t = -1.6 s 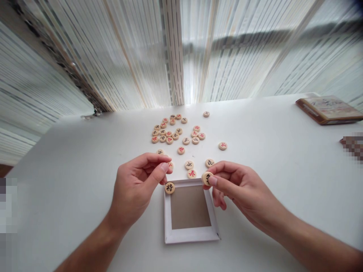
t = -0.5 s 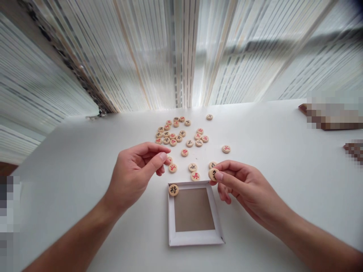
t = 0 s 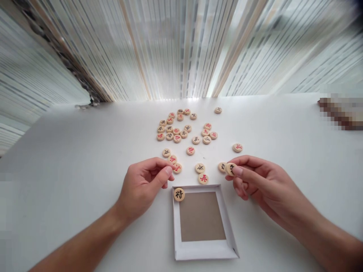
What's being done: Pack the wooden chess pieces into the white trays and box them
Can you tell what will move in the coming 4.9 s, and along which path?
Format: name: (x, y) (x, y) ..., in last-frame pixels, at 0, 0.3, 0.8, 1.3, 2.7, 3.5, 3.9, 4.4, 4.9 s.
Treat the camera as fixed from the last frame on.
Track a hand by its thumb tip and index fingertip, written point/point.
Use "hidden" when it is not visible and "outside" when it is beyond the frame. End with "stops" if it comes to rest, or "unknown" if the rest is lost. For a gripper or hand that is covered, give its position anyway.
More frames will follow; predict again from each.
round wooden chess piece with black character: (231, 169) (232, 170) (232, 173) (230, 173) (228, 187) (229, 187) (236, 163) (215, 158) (213, 158)
left hand: (172, 168)/(175, 173) (172, 167)/(175, 173) (174, 166)/(176, 172) (175, 168)/(177, 172) (175, 183)/(176, 193) (175, 182)/(176, 190) (172, 172)/(173, 178) (164, 161)/(165, 166) (158, 158)/(160, 164)
right hand: (228, 165)/(227, 168) (229, 166)/(227, 169) (230, 167)/(230, 172) (226, 178)/(222, 169) (219, 203)/(222, 182) (220, 210)/(224, 184) (227, 172)/(229, 159) (212, 161)/(210, 155) (208, 139)/(207, 135)

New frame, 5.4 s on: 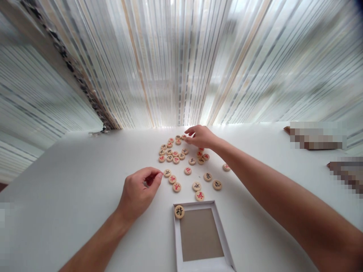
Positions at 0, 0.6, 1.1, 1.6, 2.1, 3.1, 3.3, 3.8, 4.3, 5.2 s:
round wooden chess piece with red cross-like character: (184, 138) (198, 138) (210, 198) (217, 206) (215, 210) (218, 220) (218, 219) (216, 217) (222, 217) (212, 215)
left hand: (160, 174)/(162, 179) (164, 176)/(165, 181) (210, 201)/(208, 197) (216, 210)/(222, 210) (214, 211)/(226, 208) (217, 229)/(225, 215) (221, 232)/(231, 225) (213, 225)/(218, 211) (211, 227)/(231, 216) (206, 218)/(221, 215)
right hand: (184, 138)/(185, 135) (192, 143)/(192, 139) (210, 202)/(204, 190) (217, 224)/(218, 210) (217, 213)/(216, 210) (218, 239)/(212, 219) (216, 232)/(216, 223) (219, 236)/(213, 215) (219, 240)/(221, 221) (218, 222)/(212, 215)

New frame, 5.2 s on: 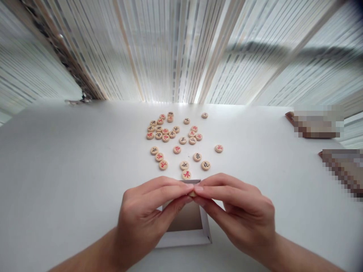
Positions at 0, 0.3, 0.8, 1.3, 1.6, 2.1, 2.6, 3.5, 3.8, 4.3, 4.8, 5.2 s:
round wooden chess piece with red cross-like character: (193, 193) (193, 192) (196, 188) (197, 193) (204, 190) (199, 196) (200, 199) (196, 191) (193, 191) (180, 195) (172, 188) (171, 189)
left hand: (187, 195)/(202, 193) (189, 197)/(196, 191) (196, 197)/(203, 186) (196, 201)/(205, 184) (193, 204)/(207, 187) (197, 202)/(203, 187) (198, 205)/(205, 190) (190, 198)/(190, 196) (189, 196)/(195, 193) (150, 172)/(154, 172) (152, 178)/(159, 181) (154, 179)/(161, 182)
right hand: (199, 200)/(192, 193) (199, 197)/(190, 190) (194, 193)/(192, 195) (191, 205)/(190, 204) (192, 206)/(199, 209) (194, 202)/(184, 205) (197, 204)/(190, 214) (192, 209)/(186, 203) (195, 201)/(189, 192) (188, 198)/(183, 203) (178, 192)/(172, 193) (177, 194)/(170, 193)

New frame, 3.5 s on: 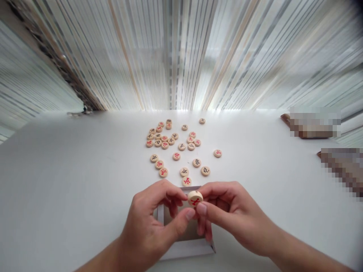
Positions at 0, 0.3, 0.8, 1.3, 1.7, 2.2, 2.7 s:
round wooden chess piece with red cross-like character: (195, 198) (193, 199) (181, 203) (173, 196) stops
left hand: (190, 206)/(190, 204) (189, 203)/(194, 200) (150, 181)/(154, 181) (152, 186)/(160, 188) (155, 187)/(161, 189) stops
right hand: (192, 217)/(187, 211) (195, 209)/(188, 199) (189, 206)/(184, 210) (179, 199)/(173, 200) (178, 202)/(171, 200) stops

